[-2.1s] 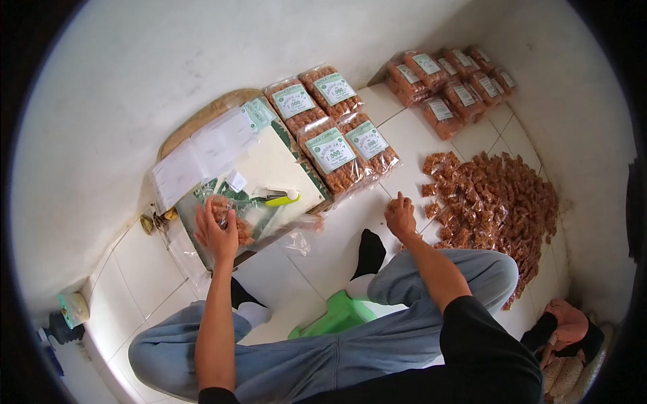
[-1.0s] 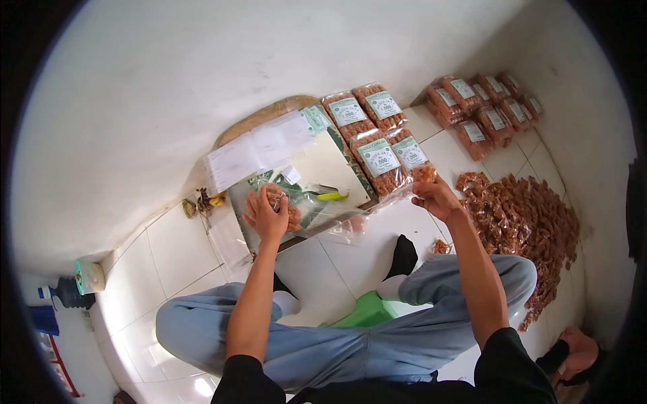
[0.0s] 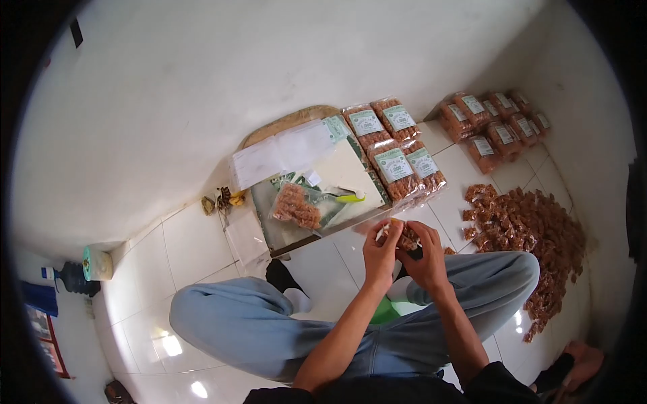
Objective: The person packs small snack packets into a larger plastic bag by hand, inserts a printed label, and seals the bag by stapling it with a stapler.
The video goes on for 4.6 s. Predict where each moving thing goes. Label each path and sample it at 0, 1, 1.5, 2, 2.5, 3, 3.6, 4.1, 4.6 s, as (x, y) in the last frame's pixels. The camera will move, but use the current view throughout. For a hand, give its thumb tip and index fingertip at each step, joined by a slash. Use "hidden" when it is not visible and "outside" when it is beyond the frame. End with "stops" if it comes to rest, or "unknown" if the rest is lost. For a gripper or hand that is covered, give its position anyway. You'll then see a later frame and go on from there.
handful of small snack packets: (400, 236) (386, 230) (359, 221) (335, 209) (327, 202) (326, 201) (321, 202) stops
left hand: (398, 224)/(391, 220) (374, 242)/(366, 236) (373, 240)/(368, 240) (370, 239)/(365, 238) (366, 236)/(363, 234) (342, 217)/(335, 213) (301, 190)/(281, 185) (302, 192)/(281, 185) (316, 190)/(281, 184)
right hand: (398, 250)/(409, 222) (382, 238)/(395, 227) (367, 217)/(355, 218) (344, 207)/(332, 205) (341, 202)/(328, 201) (342, 201)/(332, 205) (331, 195)/(325, 198) (324, 203)/(326, 202) (325, 202)/(322, 201)

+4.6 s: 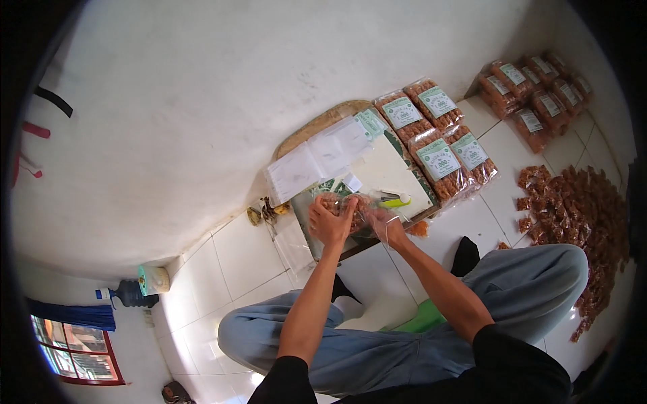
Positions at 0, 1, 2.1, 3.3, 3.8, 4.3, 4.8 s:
left hand: (355, 200)/(319, 196) (358, 215)/(350, 190) (364, 220)/(352, 188) unknown
right hand: (367, 212)/(364, 210) (365, 203)/(356, 206) (363, 197)/(367, 204) (365, 229)/(363, 226) (363, 228)/(364, 223) (358, 230)/(362, 226) (366, 216)/(363, 215)

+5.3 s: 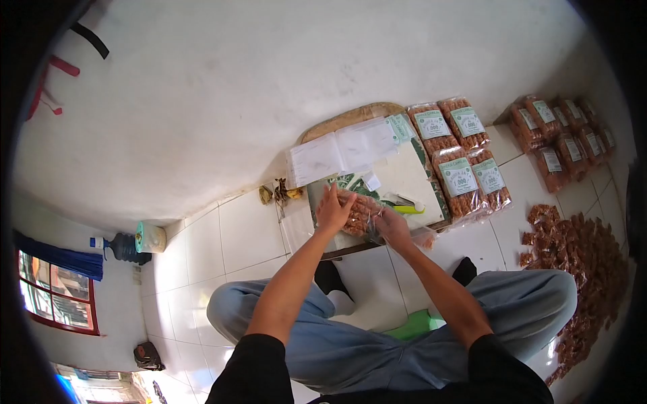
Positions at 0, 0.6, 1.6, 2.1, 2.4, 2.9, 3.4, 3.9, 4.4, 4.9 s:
handful of small snack packets: hidden hidden (519, 263) (520, 261) (516, 271) (498, 282) (493, 291) (485, 288) (428, 277) (394, 282)
left hand: (354, 195)/(332, 183) (369, 245)/(358, 192) (388, 246)/(383, 209) (380, 251)/(382, 209) (378, 256)/(377, 211) (371, 257)/(368, 214) (365, 263)/(363, 218) (386, 295)/(382, 250) (406, 262)/(440, 272) (393, 269)/(398, 258)
right hand: (376, 218)/(375, 207) (414, 248)/(403, 234) (516, 256)/(528, 257) (516, 258)/(525, 260) (511, 276)/(515, 265) (497, 289)/(504, 272) (483, 303)/(496, 283) (478, 296)/(483, 281) (412, 298)/(434, 259) (409, 285)/(409, 262)

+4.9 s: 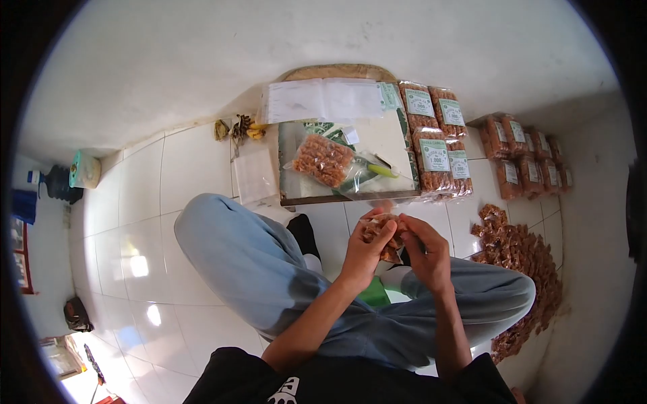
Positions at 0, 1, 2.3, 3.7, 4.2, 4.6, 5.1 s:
handful of small snack packets: (384, 235) (431, 231) (397, 200) (370, 185) (352, 179) (347, 184) (345, 188)
left hand: (389, 220)/(386, 212) (401, 222)/(389, 223) (344, 155)/(330, 140) (386, 213)/(383, 210) (391, 222)/(390, 219) (338, 175)/(330, 146) (341, 184)/(326, 143)
right hand: (401, 240)/(403, 216) (422, 244)/(440, 222) (396, 210)/(401, 187) (375, 193)/(378, 175) (359, 188)/(362, 165) (355, 204)/(361, 167) (357, 197)/(350, 173)

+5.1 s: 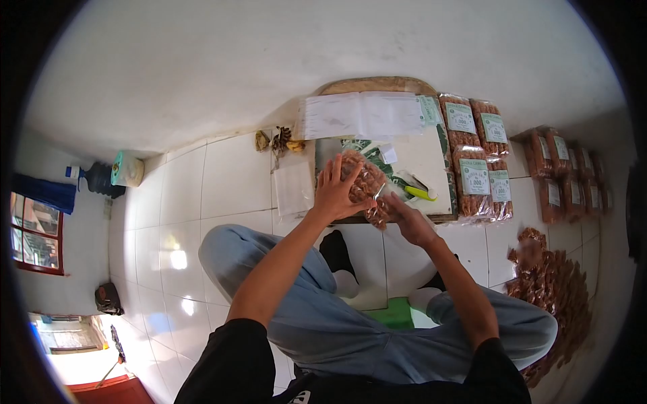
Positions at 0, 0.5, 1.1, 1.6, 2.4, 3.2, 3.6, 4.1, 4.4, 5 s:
left hand: (374, 207)/(360, 163) (376, 208)/(361, 161) (378, 201)/(359, 159) (381, 189)/(354, 150) (370, 174)/(356, 151) (380, 177)/(359, 151) (381, 178)/(358, 150) (381, 177)/(360, 150) (377, 176)/(358, 149) (376, 177)/(357, 149)
right hand: (389, 221)/(384, 196) (388, 227)/(388, 200) (392, 219)/(389, 201) (394, 211)/(388, 190) (392, 206)/(389, 186) (386, 200)/(381, 181) (410, 219)/(400, 201) (507, 280)/(512, 271) (519, 271)/(524, 258) (528, 235)/(538, 224)

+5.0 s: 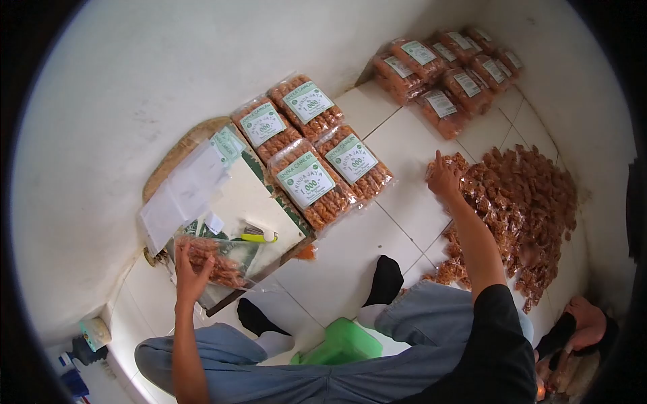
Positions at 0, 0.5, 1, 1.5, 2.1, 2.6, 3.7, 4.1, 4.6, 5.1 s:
clear plastic bag of snack packets: (214, 262) (213, 262) (208, 265) (207, 263) (207, 263) (207, 262) (194, 269) stops
handful of small snack packets: (435, 172) (401, 227) (421, 224) (400, 223) (390, 207) (389, 200) (339, 204) (229, 317) (256, 321) (286, 306)
left hand: (211, 259)/(186, 242) (208, 258)/(188, 241) (198, 264)/(187, 254) (200, 267)/(187, 255) (200, 269)/(188, 256) (199, 268)/(186, 256) (197, 287)/(206, 271) (200, 317)/(224, 295) (235, 311)/(243, 300) (261, 308)/(253, 298)
right hand: (434, 172)/(438, 152) (403, 233)/(409, 206) (416, 212)/(413, 216) (406, 213)/(399, 213) (398, 208)/(396, 208) (400, 184)/(391, 189) (319, 200)/(330, 192) (231, 337)/(227, 299) (266, 338)/(247, 312) (289, 319)/(290, 296)

